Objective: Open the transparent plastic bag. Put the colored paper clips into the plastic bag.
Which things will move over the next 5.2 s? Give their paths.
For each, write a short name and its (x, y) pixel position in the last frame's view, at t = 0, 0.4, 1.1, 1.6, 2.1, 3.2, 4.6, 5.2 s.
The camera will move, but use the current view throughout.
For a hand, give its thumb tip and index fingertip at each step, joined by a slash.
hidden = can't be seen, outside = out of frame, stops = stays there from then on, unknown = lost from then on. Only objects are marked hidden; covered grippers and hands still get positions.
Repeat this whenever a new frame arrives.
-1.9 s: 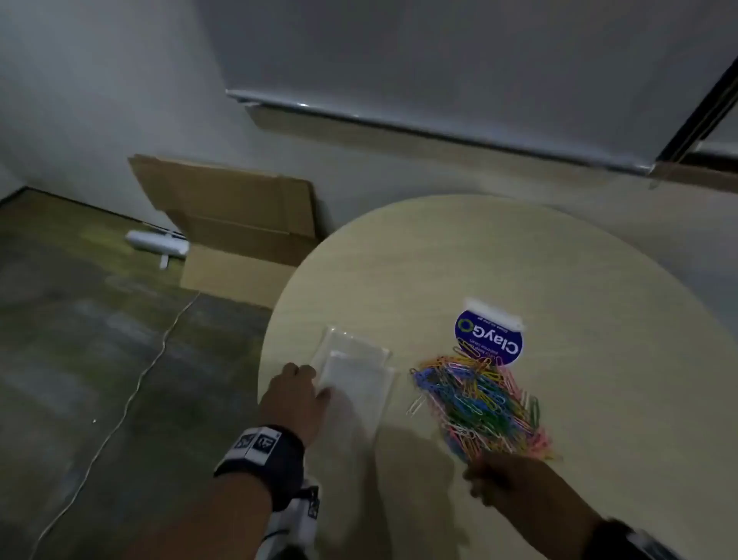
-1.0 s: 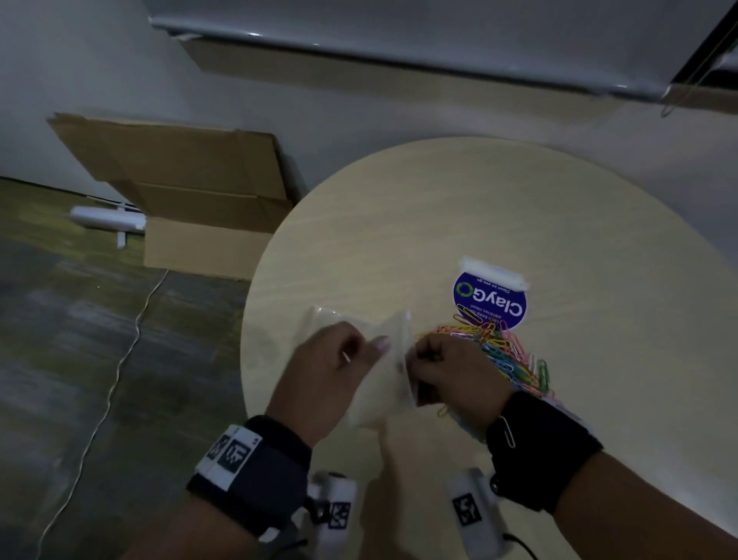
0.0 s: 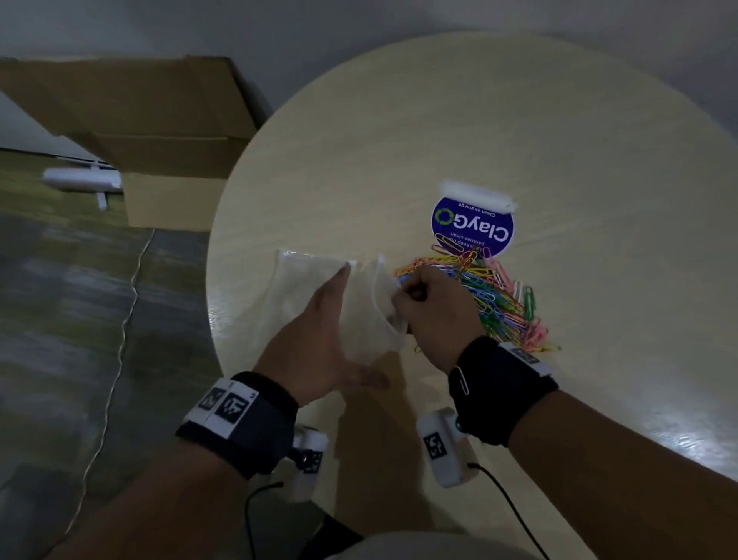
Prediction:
transparent plastic bag: (369, 312) (380, 312) (391, 309) (396, 308) (403, 312) (390, 299) (398, 304) (394, 307)
colored paper clips: (490, 294) (458, 304) (460, 305) (448, 297) (446, 306) (472, 294) (470, 299) (458, 293)
left hand: (392, 384)/(350, 266) (384, 348)/(360, 283) (387, 348)/(368, 284) (391, 343)/(372, 281) (391, 339)/(379, 294) (380, 379)/(360, 268) (380, 348)/(367, 286) (384, 351)/(373, 292)
right hand: (396, 295)/(401, 302) (483, 291)/(502, 283) (504, 302)/(499, 300) (453, 299)/(446, 292) (434, 292)/(431, 279) (425, 296)/(426, 297) (482, 297)/(474, 286) (415, 301)/(401, 285)

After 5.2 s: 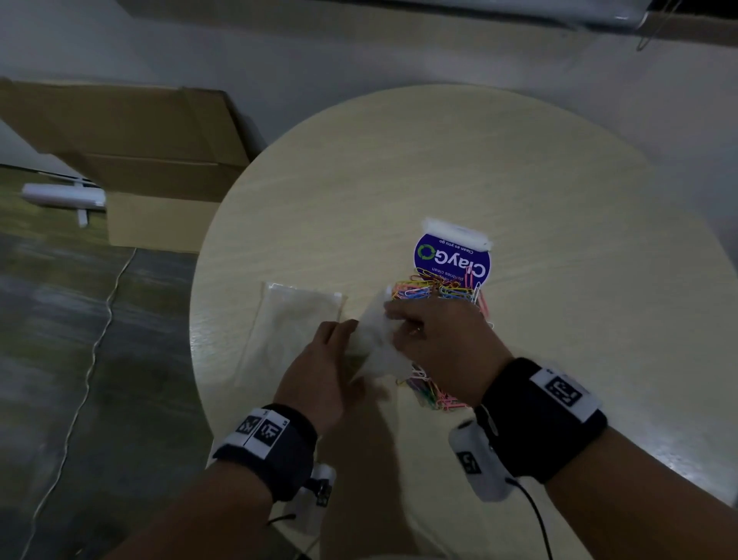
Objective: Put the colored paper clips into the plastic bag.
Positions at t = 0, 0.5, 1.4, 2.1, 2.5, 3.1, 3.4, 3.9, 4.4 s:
transparent plastic bag: (377, 339) (383, 340) (386, 342) (398, 342) (380, 329) stops
colored paper clips: (436, 335) (440, 343) (440, 343) (440, 343) (440, 343) (439, 337) (441, 339) (448, 336) (416, 330)
left hand: (366, 383)/(357, 324) (373, 382)/(363, 327) (379, 313)/(381, 335) (380, 325)/(365, 344) (394, 387)/(355, 288) (367, 372)/(357, 321) (364, 365)/(352, 315) (361, 365)/(353, 315) (370, 367)/(357, 319)
right hand: (397, 336)/(384, 320) (410, 341)/(401, 334) (394, 320)/(388, 321) (425, 331)/(429, 335) (410, 316)/(416, 321) (449, 301)/(467, 288) (452, 328)/(462, 310) (461, 313)/(454, 302) (403, 330)/(408, 316)

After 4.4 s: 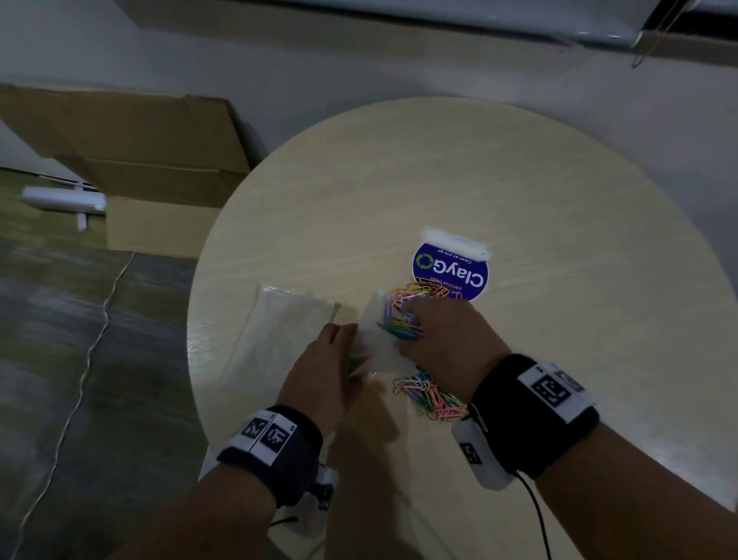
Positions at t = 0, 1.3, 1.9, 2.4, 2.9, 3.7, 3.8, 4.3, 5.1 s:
transparent plastic bag: (378, 341) (392, 349) (389, 338) (404, 338) (408, 340) (386, 344) (388, 342) (393, 339) (403, 334)
colored paper clips: (415, 341) (426, 355) (440, 350) (443, 350) (451, 356) (435, 350) (434, 349) (432, 352) (441, 357)
left hand: (368, 376)/(356, 327) (370, 332)/(349, 347) (376, 311)/(367, 340) (394, 313)/(387, 341) (400, 309)/(396, 338) (370, 323)/(370, 350) (372, 323)/(370, 349) (375, 323)/(373, 348) (394, 306)/(389, 335)
right hand: (401, 340)/(406, 325) (425, 333)/(430, 339) (454, 373)/(489, 350) (465, 362)/(459, 349) (434, 314)/(440, 311) (440, 314)/(467, 289) (423, 326)/(446, 289) (430, 349)/(441, 322) (433, 310)/(435, 314)

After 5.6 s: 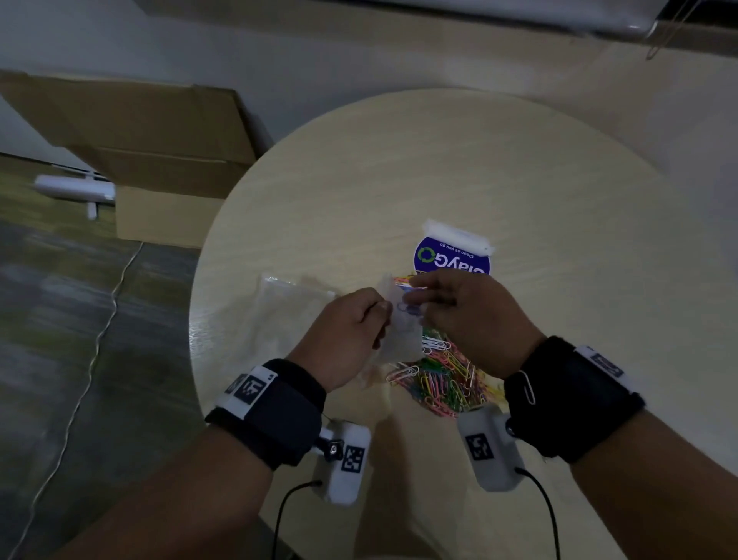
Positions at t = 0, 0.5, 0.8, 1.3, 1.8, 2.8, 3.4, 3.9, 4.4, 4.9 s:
colored paper clips: (441, 367) (438, 347) (435, 342) (443, 350) (431, 356) (440, 340) (429, 339) (445, 346) (435, 363) (428, 363)
left hand: (384, 299)/(384, 327) (375, 308)/(369, 336) (373, 309)/(367, 335) (379, 304)/(372, 333) (392, 301)/(389, 330) (374, 307)/(366, 335) (373, 313)/(367, 340) (378, 303)/(371, 332) (387, 300)/(384, 330) (373, 314)/(370, 338)
right hand: (431, 308)/(409, 286) (452, 383)/(479, 363) (453, 364)/(464, 348) (464, 346)/(469, 350) (409, 321)/(421, 329) (473, 395)/(463, 372) (440, 354)/(447, 322) (470, 329)/(469, 333) (416, 307)/(411, 306) (415, 332)/(419, 335)

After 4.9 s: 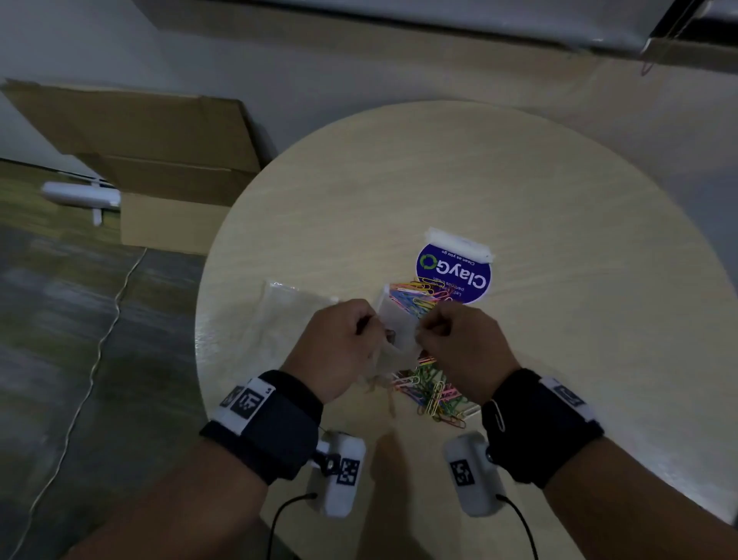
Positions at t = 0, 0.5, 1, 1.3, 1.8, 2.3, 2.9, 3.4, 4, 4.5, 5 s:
transparent plastic bag: (395, 337) (388, 326) (348, 345) (358, 345) (366, 347) (371, 347) stops
colored paper clips: (429, 364) (429, 364) (428, 346) (422, 338) (424, 337) (433, 340) (433, 341) (428, 335) (433, 340) (415, 352) (429, 340)
left hand: (377, 318)/(374, 342) (405, 385)/(361, 296) (350, 380)/(338, 330) (355, 378)/(344, 331) (360, 381)/(348, 332) (366, 383)/(353, 331) (364, 381)/(352, 331) (362, 380)/(355, 330) (367, 382)/(354, 332) (373, 383)/(360, 335) (362, 380)/(355, 331)
right hand: (417, 337)/(421, 339) (418, 324)/(429, 334) (461, 407)/(500, 360) (443, 394)/(451, 354) (452, 373)/(453, 352) (458, 343)/(455, 336) (453, 316)/(469, 284) (444, 355)/(456, 336) (462, 342)/(463, 348) (388, 317)/(390, 319) (461, 410)/(475, 385)

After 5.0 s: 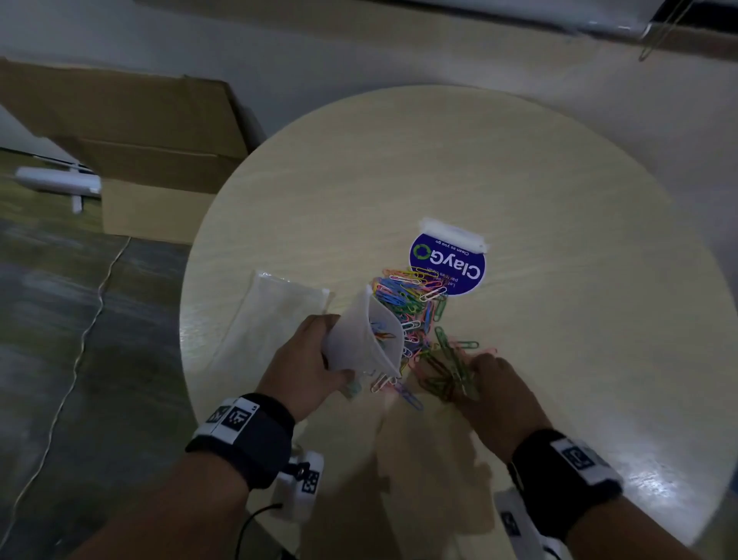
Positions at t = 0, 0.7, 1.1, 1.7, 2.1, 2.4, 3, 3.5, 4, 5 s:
colored paper clips: (422, 333) (414, 321) (415, 326) (420, 329) (407, 330) (415, 331) (419, 339) (416, 341) (409, 334) (419, 343)
right hand: (454, 403)/(468, 377) (429, 370)/(429, 335) (435, 339)/(435, 330) (445, 343)/(439, 331) (402, 339)/(390, 329) (420, 290)/(414, 272) (433, 309)/(437, 281) (430, 325)/(424, 316) (417, 330)/(411, 325) (464, 337)/(474, 330)

